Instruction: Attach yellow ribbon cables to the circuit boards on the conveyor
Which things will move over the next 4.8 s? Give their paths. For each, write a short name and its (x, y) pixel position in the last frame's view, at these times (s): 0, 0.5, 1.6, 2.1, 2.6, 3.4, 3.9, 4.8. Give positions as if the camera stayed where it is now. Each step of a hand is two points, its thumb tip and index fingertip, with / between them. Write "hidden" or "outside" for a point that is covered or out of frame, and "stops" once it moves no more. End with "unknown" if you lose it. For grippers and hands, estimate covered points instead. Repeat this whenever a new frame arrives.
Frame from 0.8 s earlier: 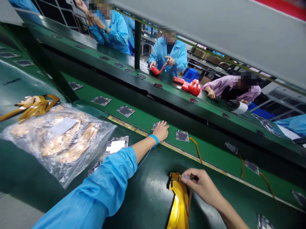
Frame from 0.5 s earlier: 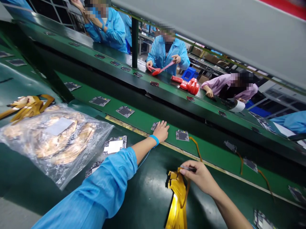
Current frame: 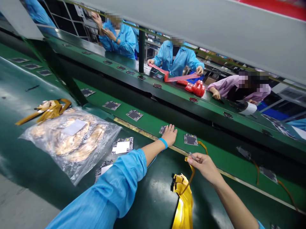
yellow ribbon cable: (192, 174) (190, 158) (186, 153) (188, 154) (192, 157) (195, 158) (200, 160) (208, 166)
left hand: (173, 136)/(176, 130) (171, 134)/(177, 132) (173, 143)/(177, 141) (173, 143)/(177, 141) (174, 145)/(177, 142) (189, 155)/(190, 147) (194, 158)/(193, 148) (192, 154)/(195, 148)
right hand: (187, 160)/(187, 162) (186, 142)/(185, 145) (184, 140)/(183, 141) (186, 141)/(185, 142) (188, 142)/(186, 144) (191, 144)/(190, 145) (198, 143)/(195, 147) (202, 149)/(202, 151)

